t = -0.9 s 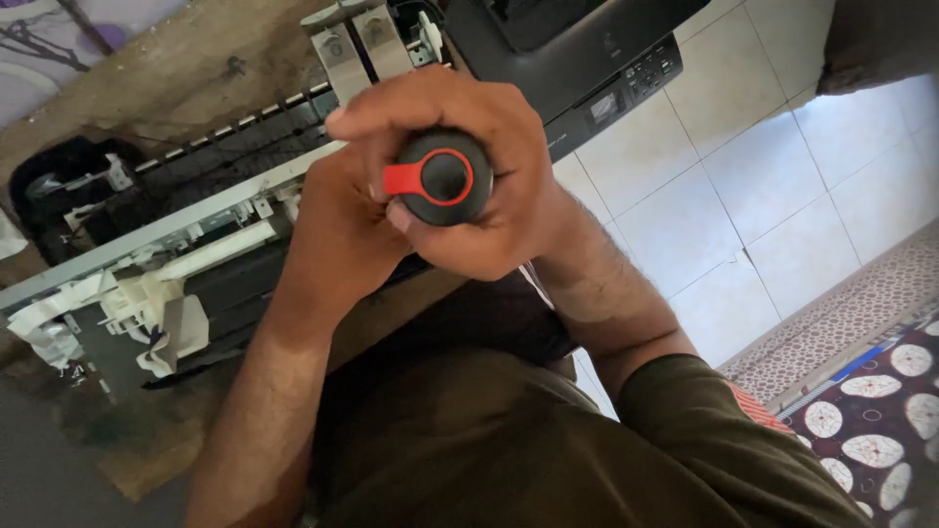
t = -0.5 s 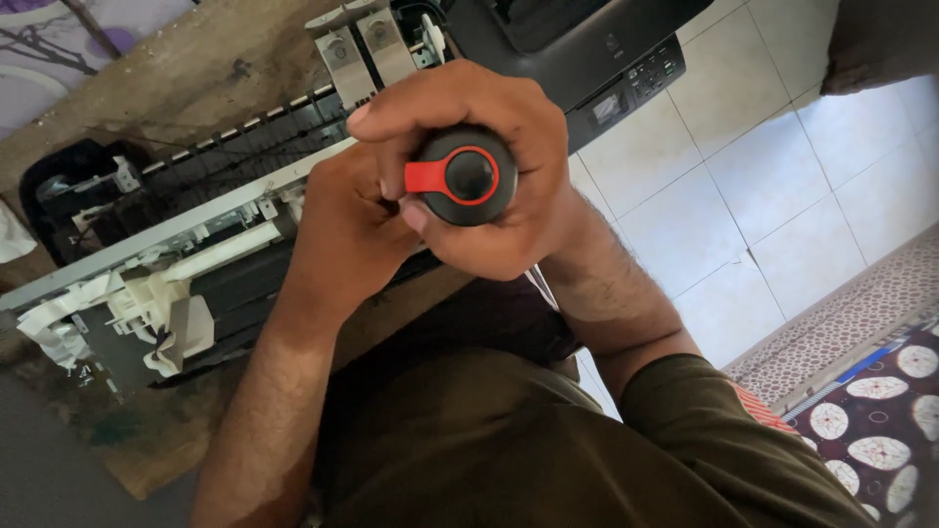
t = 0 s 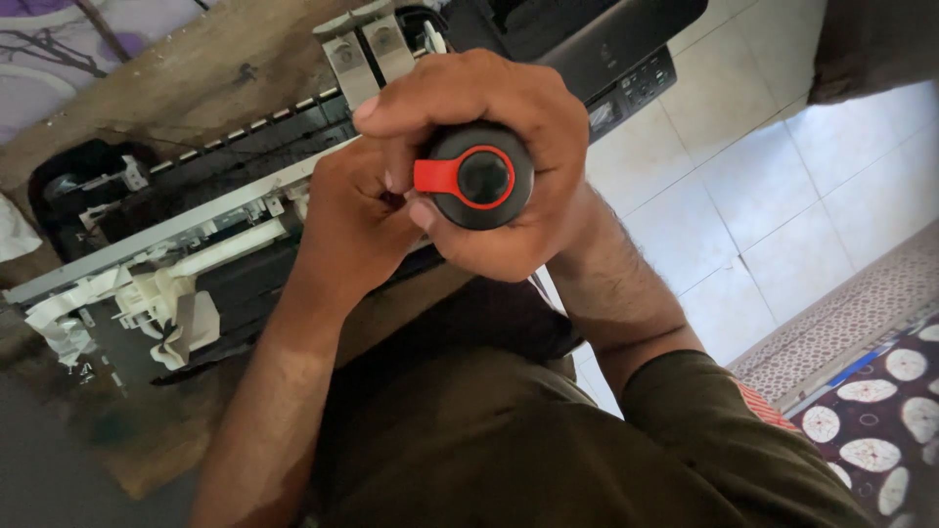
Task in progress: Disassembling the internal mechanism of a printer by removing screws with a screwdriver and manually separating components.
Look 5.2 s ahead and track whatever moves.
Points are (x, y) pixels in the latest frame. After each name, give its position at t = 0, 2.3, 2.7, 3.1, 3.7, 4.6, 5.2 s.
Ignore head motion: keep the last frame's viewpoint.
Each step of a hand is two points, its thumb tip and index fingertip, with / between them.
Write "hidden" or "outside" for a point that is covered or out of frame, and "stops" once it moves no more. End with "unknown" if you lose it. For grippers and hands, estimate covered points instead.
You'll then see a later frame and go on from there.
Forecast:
black and red screwdriver: (477, 177) hidden (541, 306) (540, 260) (547, 163) (445, 130) (445, 134)
left hand: (435, 182)/(386, 217) (67, 393)/(55, 397) (386, 395)/(352, 326) (425, 309)/(430, 296) (363, 243)/(364, 230) (373, 238)/(362, 270) (372, 239)/(360, 271)
right hand: (405, 193)/(372, 114) (721, 34)/(721, 14) (571, 332)/(577, 284) (612, 233)/(510, 200) (507, 194)/(480, 119) (374, 174)/(367, 133) (374, 175)/(366, 138)

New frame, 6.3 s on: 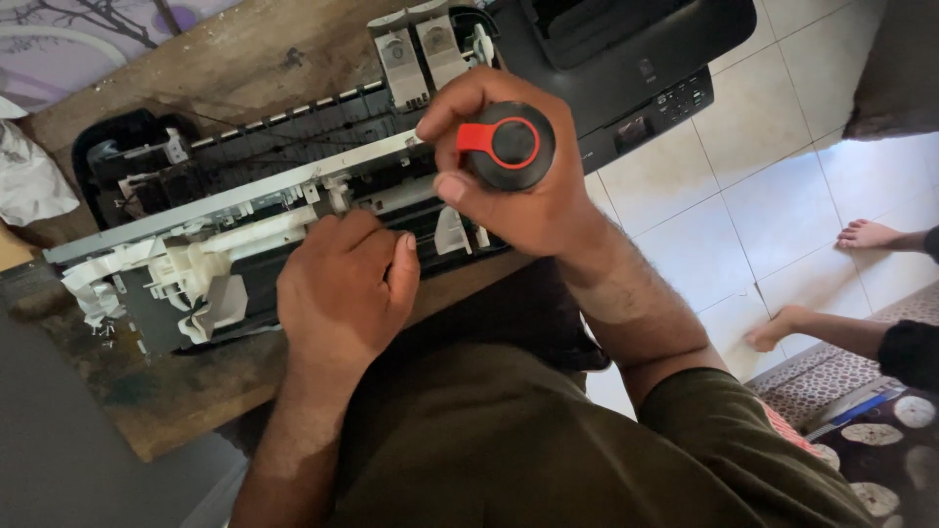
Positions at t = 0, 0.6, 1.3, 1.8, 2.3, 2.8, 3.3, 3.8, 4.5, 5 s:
black and red screwdriver: (505, 147) (500, 150) (492, 158) (490, 156) (501, 149) (500, 151) (497, 160) (512, 197) (518, 150) (526, 115)
right hand: (430, 182)/(426, 141) (428, 181)/(428, 144) (429, 188)/(427, 147) (427, 186)/(428, 147) (439, 180)/(439, 140) (437, 180)/(437, 140) (434, 188)/(435, 147) (562, 247)/(464, 212) (549, 203)/(469, 180) (555, 161)/(465, 143)

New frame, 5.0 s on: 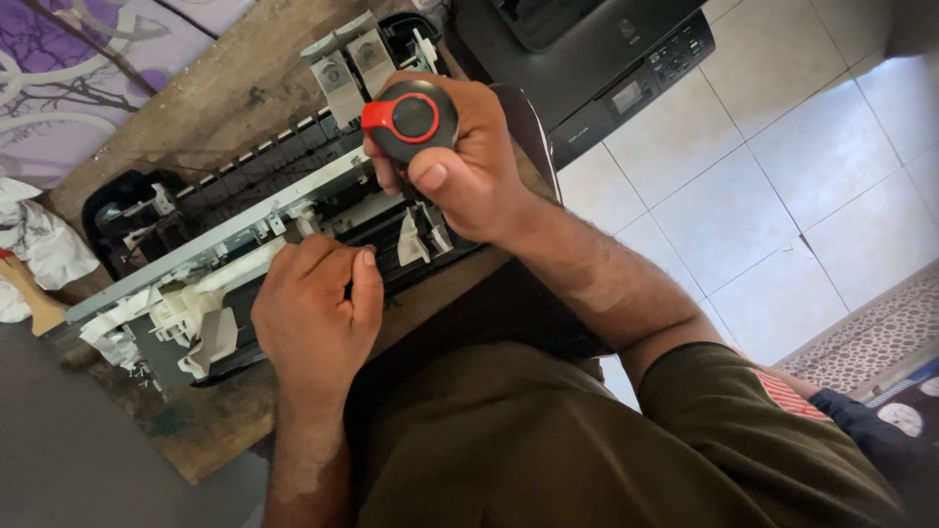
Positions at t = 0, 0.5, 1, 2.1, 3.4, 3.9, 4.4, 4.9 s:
black and red screwdriver: (411, 125) (390, 124) (391, 223) (405, 180) (410, 176) (379, 155) (386, 187) (368, 157)
left hand: (361, 250)/(363, 271) (361, 250)/(362, 272) (357, 253)/(350, 287) (362, 249)/(360, 274) (351, 246)/(366, 268) (361, 248)/(359, 272) stops
right hand: (423, 172)/(376, 159) (404, 174)/(379, 173) (419, 273)/(377, 237) (434, 235)/(372, 200) (432, 197)/(402, 215) (423, 196)/(375, 185) (436, 217)/(372, 205) (389, 223)/(362, 160)

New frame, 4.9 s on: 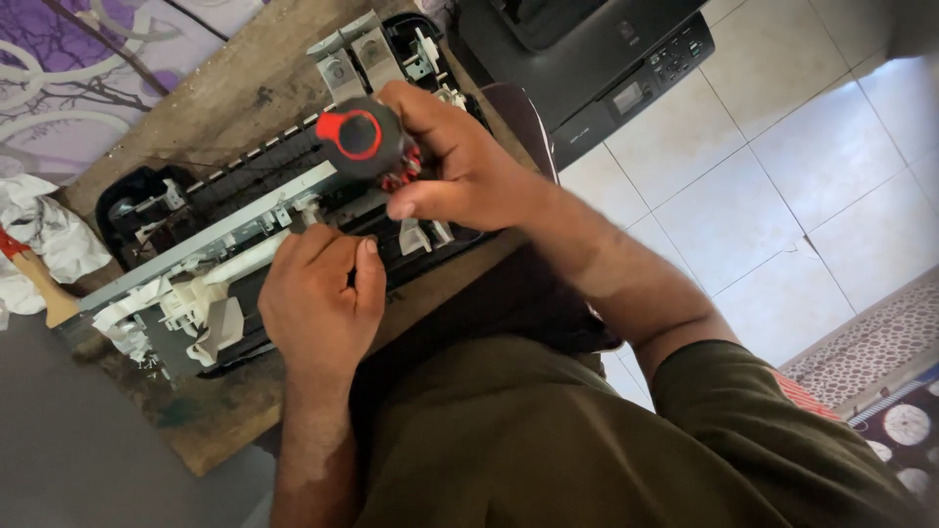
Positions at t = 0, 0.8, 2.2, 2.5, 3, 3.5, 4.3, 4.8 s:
black and red screwdriver: (368, 144) (376, 164) (381, 177) (379, 179) (380, 180) (391, 159) (384, 147) (405, 158)
left hand: (363, 240)/(360, 265) (417, 202)/(398, 212) (393, 195)/(388, 203) (391, 197)/(390, 203) (401, 203)/(390, 204) (404, 184)/(402, 177) (432, 200)/(400, 211) (412, 194)/(394, 186)
right hand: (388, 206)/(363, 148) (404, 220)/(380, 160) (381, 219)/(325, 159) (382, 221)/(325, 164) (385, 217)/(325, 162) (357, 187)/(341, 174) (332, 197)/(294, 142) (347, 217)/(328, 145)

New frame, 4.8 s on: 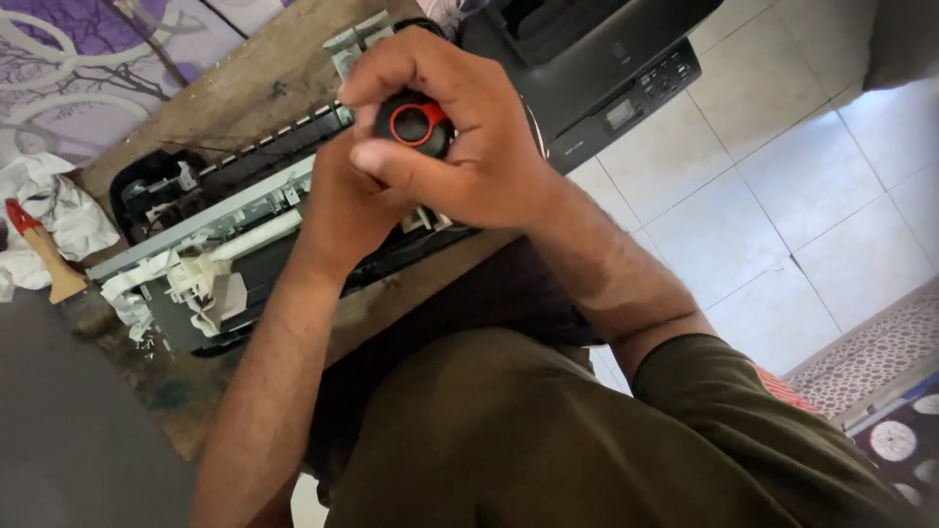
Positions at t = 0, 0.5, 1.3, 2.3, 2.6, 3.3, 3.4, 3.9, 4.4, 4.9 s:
black and red screwdriver: (414, 129) (390, 149) (418, 127) (404, 132) (394, 148) (417, 128) (420, 124) (394, 129) (427, 117) (431, 102)
left hand: (417, 174)/(400, 165) (407, 171)/(394, 153) (424, 173)/(409, 182) (409, 184)/(400, 193) (418, 179)/(396, 189) (431, 187)/(440, 170) (420, 190)/(408, 187) (410, 174)/(411, 172) (412, 169)/(392, 199) (428, 181)/(394, 205)
right hand: (364, 158)/(351, 94) (340, 200)/(318, 115) (404, 172)/(327, 56) (371, 177)/(330, 87) (359, 216)/(340, 91) (384, 168)/(342, 92) (391, 172)/(338, 69) (365, 173)/(345, 87) (426, 159)/(381, 123) (434, 136)/(395, 111)

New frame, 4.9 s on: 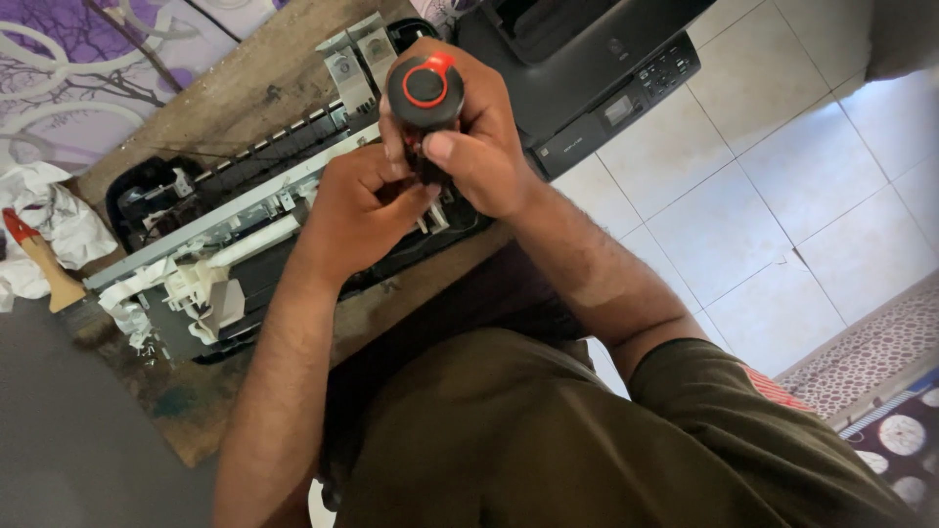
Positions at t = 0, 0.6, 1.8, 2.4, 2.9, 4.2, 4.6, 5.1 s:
black and red screwdriver: (425, 106) (435, 114) (443, 107) (447, 87) (464, 76) (642, 87) (601, 119) (478, 58)
left hand: (424, 184)/(391, 210) (434, 175)/(397, 209) (435, 186)/(386, 212) (446, 206)/(413, 183) (434, 181)/(425, 175) (156, 375)/(115, 366) (357, 295)/(312, 240) (355, 282)/(336, 272)
right hand: (427, 143)/(387, 117) (434, 149)/(395, 127) (438, 148)/(395, 116) (449, 130)/(397, 90) (486, 135)/(415, 72) (665, 57)/(665, 64) (688, 101)/(633, 25) (527, 45)/outside

